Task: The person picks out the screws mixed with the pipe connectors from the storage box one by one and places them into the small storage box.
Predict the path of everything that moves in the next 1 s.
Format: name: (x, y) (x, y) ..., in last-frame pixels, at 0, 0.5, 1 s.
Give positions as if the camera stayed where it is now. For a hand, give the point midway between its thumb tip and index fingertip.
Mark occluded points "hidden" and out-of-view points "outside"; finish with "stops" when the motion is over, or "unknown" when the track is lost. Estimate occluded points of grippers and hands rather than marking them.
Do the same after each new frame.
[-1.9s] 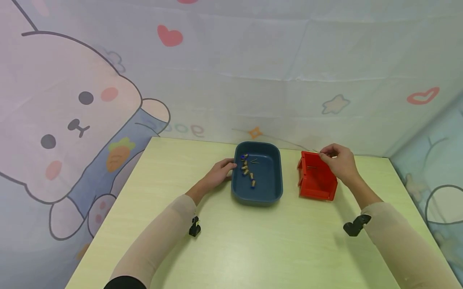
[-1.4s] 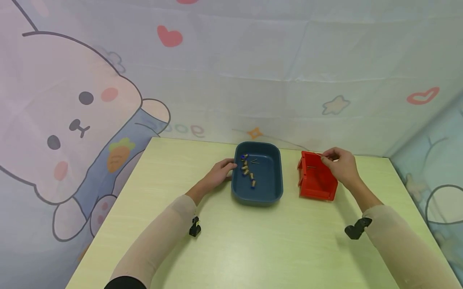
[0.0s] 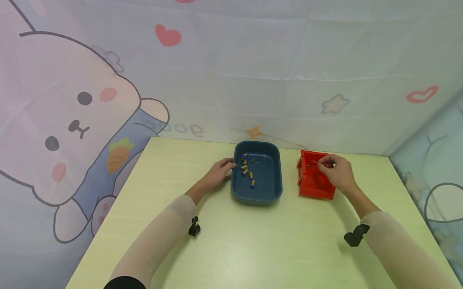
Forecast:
thin metal screw: (315, 161) (314, 162) (308, 175)

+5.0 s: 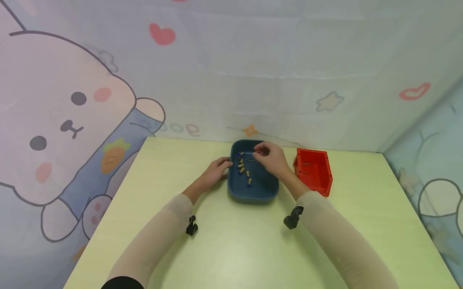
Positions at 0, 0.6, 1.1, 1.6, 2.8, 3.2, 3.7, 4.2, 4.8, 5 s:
right hand: (251, 151) (249, 148) (248, 148) (247, 151) (247, 157) stops

